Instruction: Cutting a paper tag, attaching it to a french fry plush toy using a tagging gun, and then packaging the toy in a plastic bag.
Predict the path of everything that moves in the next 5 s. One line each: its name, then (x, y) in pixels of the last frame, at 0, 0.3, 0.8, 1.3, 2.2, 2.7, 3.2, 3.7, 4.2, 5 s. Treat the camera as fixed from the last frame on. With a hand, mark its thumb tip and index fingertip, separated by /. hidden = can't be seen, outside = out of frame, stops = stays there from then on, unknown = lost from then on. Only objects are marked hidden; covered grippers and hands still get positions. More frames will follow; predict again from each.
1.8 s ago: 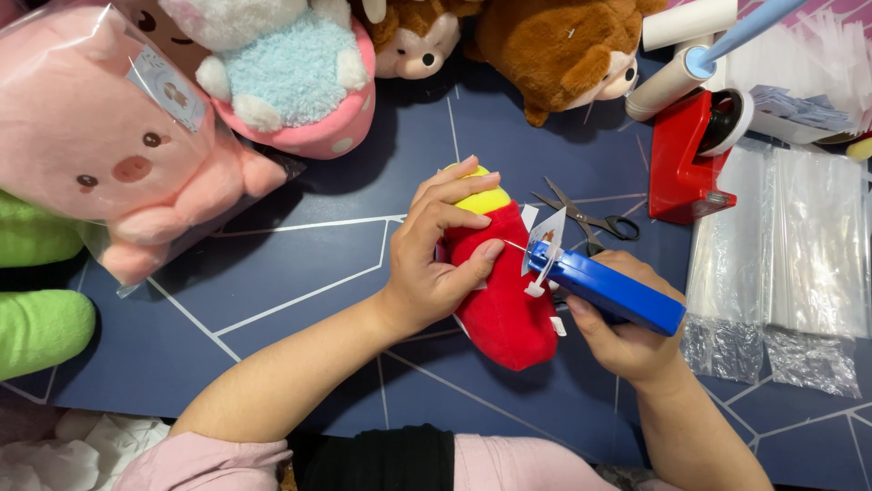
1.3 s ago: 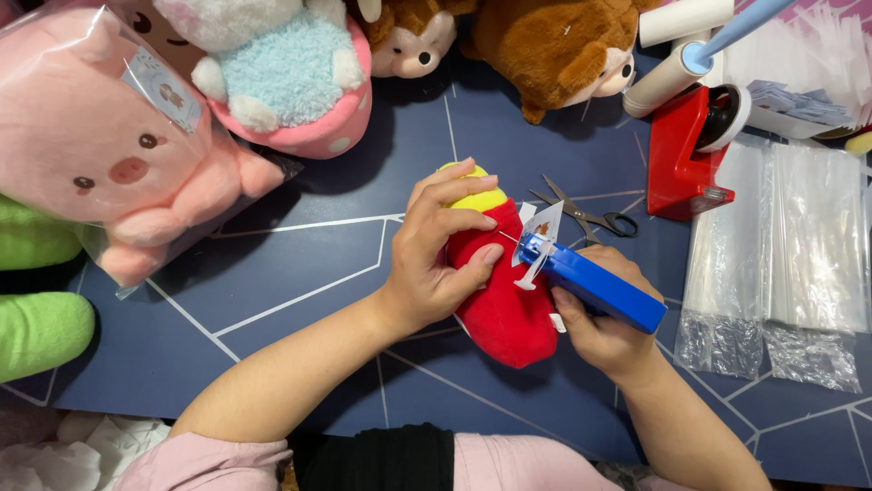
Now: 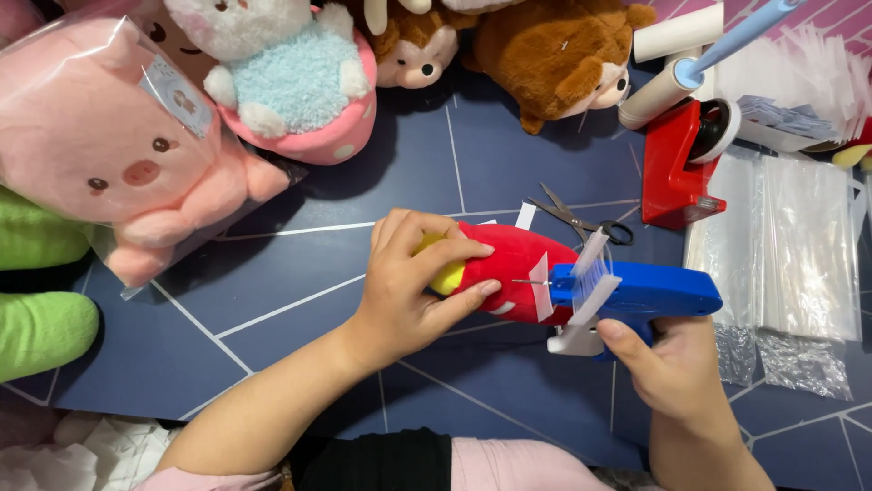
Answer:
red and yellow french fry plush: (501, 270) (505, 271) (494, 265) (492, 265) (496, 264) (490, 262) (471, 259) (470, 265) stops
blue tagging gun: (632, 293) (731, 317) (614, 287) (604, 290) (606, 286) (613, 276) (598, 288) (583, 292) stops
printed paper tag: (541, 286) (609, 303) (532, 293) (529, 298) (533, 301) (542, 293) (527, 303) (508, 269) stops
left hand: (497, 282)/(483, 252) (494, 280)/(482, 262) (490, 279)/(475, 255) (487, 284)/(481, 265) (488, 280)/(481, 266) (476, 253)/(464, 244) (471, 246)/(456, 213) (463, 242)/(461, 237) (457, 256)/(459, 243) (468, 251)/(469, 247)
right hand: (606, 319)/(605, 288) (686, 345)/(709, 286) (589, 315)/(591, 283) (585, 319)/(586, 288) (591, 316)/(587, 283) (597, 304)/(590, 284) (587, 319)/(555, 282) (551, 306)/(562, 281) (549, 311)/(572, 271) (547, 305)/(573, 273)

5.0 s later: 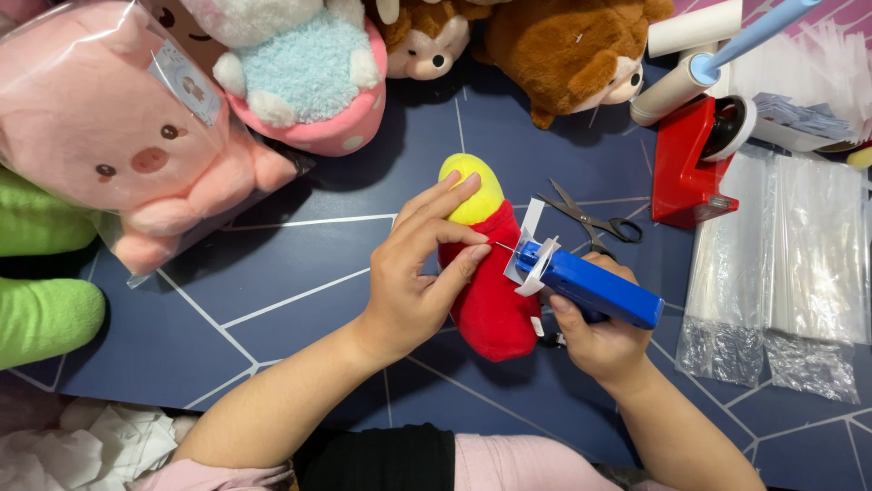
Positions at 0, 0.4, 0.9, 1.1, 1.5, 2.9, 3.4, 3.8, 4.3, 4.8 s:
red and yellow french fry plush: (486, 262) (487, 263) (493, 263) (495, 265) (497, 280) (498, 226) (495, 219) (497, 214) (499, 213) (528, 205)
blue tagging gun: (590, 285) (589, 285) (591, 287) (592, 287) (591, 275) (568, 259) (570, 248) (575, 246) stops
printed paper tag: (516, 262) (517, 263) (520, 270) (524, 274) (521, 283) (512, 261) (514, 247) (520, 243) (518, 240) (531, 220)
left hand: (480, 245)/(481, 241) (490, 253)/(481, 251) (502, 265)/(492, 261) (505, 273)/(495, 270) (486, 274)/(503, 272) (499, 277)/(510, 233) (485, 271)/(509, 242) (486, 256)/(510, 242) (493, 253)/(503, 239) (516, 244)/(521, 230)
right hand: (557, 301)/(584, 270) (555, 301)/(584, 273) (557, 306)/(585, 272) (561, 307)/(585, 273) (570, 294)/(577, 280) (558, 276)/(546, 258) (563, 276)/(568, 257) (560, 274)/(580, 259) (560, 266)/(558, 243) (564, 255)/(554, 233)

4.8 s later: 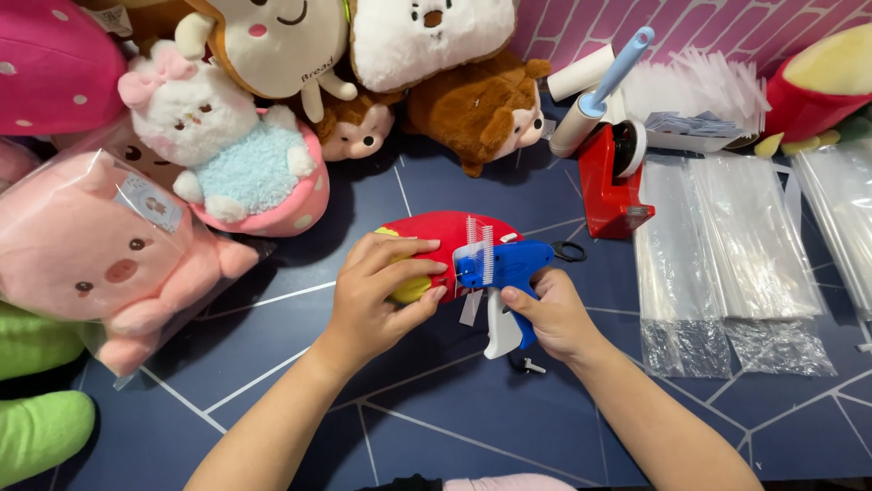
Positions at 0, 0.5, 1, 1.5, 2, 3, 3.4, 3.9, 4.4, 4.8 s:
red and yellow french fry plush: (443, 248) (440, 250) (447, 263) (459, 263) (459, 270) (447, 254) (439, 245) (433, 248) (376, 237) (394, 263)
blue tagging gun: (505, 269) (506, 282) (517, 312) (534, 302) (536, 305) (548, 278) (630, 232) (560, 216) (556, 211) (549, 218)
printed paper tag: (463, 259) (468, 268) (487, 287) (505, 278) (507, 293) (504, 267) (462, 282) (457, 291) (407, 218) (438, 248)
left hand: (441, 283)/(442, 270) (451, 293)/(450, 288) (457, 317)/(441, 281) (428, 306)/(415, 255) (422, 300)/(418, 265) (417, 287)/(403, 246) (405, 282)/(386, 236) (397, 281)/(374, 229) (321, 241)/(295, 216) (350, 251)/(323, 222)
right hand: (496, 284)/(488, 267) (499, 304)/(474, 307) (499, 333)/(477, 340) (528, 325)/(495, 333) (522, 315)/(515, 340) (532, 291)/(505, 298) (616, 236)/(589, 236) (568, 246)/(578, 208) (563, 236)/(579, 211) (534, 264)/(544, 249)

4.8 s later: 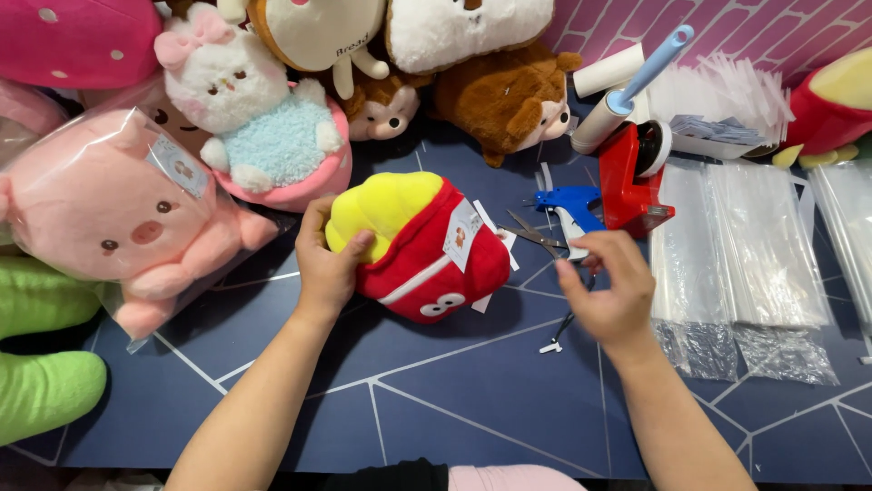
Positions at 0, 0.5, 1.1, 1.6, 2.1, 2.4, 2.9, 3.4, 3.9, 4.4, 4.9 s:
red and yellow french fry plush: (416, 247) (415, 262) (415, 262) (416, 260) (418, 260) (418, 259) (417, 262) (451, 134) (425, 130) stops
printed paper tag: (461, 235) (470, 252) (490, 248) (488, 255) (499, 241) (504, 240) (498, 211) (493, 185) (488, 161) stops
narrow white paper strip: (493, 232) (493, 232) (493, 232) (493, 232) (493, 232) (493, 232) (493, 232) (493, 232) (493, 232) (493, 232) (505, 250)
left hand: (373, 231)/(346, 200) (381, 236)/(357, 203) (382, 235)/(357, 205) (379, 233)/(357, 204) (345, 228)/(348, 196) (341, 270)/(325, 222) (409, 328)/(354, 252) (434, 192)/(377, 140) (418, 199)/(351, 139) (418, 200)/(355, 141) (414, 199)/(360, 145)
right hand: (557, 256)/(569, 241) (483, 282)/(474, 272) (511, 266)/(495, 261) (507, 271)/(494, 268) (479, 310)/(506, 255) (469, 298)/(500, 249) (472, 293)/(490, 251) (469, 222)/(499, 181) (459, 214)/(484, 170) (495, 324)/(501, 279) (484, 336)/(490, 294)

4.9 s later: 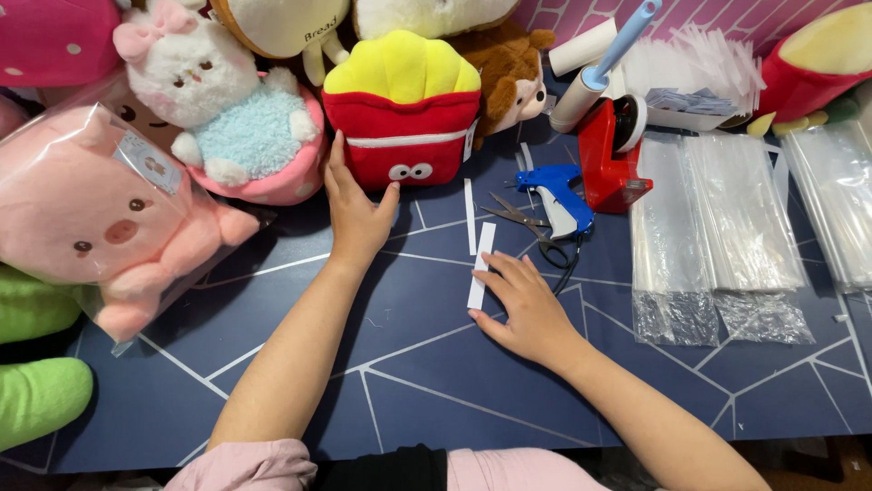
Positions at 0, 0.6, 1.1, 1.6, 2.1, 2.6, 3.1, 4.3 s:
wide white paper strip: (481, 266) (497, 310) (551, 379) (625, 329) (626, 334) (624, 334) (629, 282) hidden
narrow white paper strip: (470, 217) (475, 257) (516, 331) (605, 280) (614, 273) (620, 293) hidden hidden
right hand: (470, 316)/(474, 274) (483, 354)/(474, 307) (536, 373)/(532, 363) (614, 314)/(618, 310) (593, 333)/(605, 302) (576, 378)/(588, 341) (624, 314)/(649, 285) (661, 322)/(652, 320)

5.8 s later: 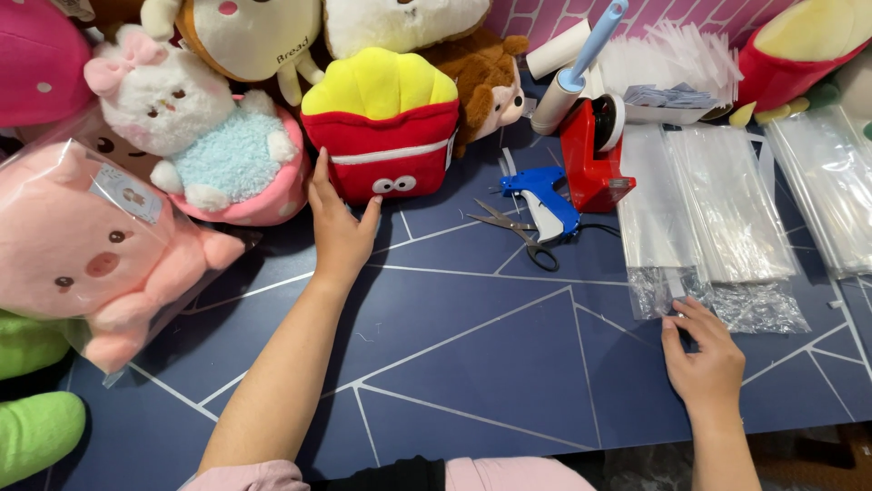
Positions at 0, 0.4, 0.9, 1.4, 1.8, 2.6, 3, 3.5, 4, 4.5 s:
pack of narrow clear plastic bags: (658, 221) (658, 221) (658, 221) (660, 223) (667, 221) (678, 222) (668, 224) stops
left hand: (376, 198)/(323, 150) (377, 200)/(313, 149) (386, 201)/(305, 147) (385, 199)/(301, 146) (386, 199)/(298, 140) (388, 198)/(304, 140) stops
right hand: (668, 322)/(664, 317) (666, 321)/(669, 304) (668, 313)/(672, 302) (693, 300)/(697, 306) (686, 297)/(699, 311) (692, 301)/(732, 273) (682, 304)/(682, 285) (666, 291)/(666, 259) (655, 269)/(657, 260) (663, 263)/(668, 275)

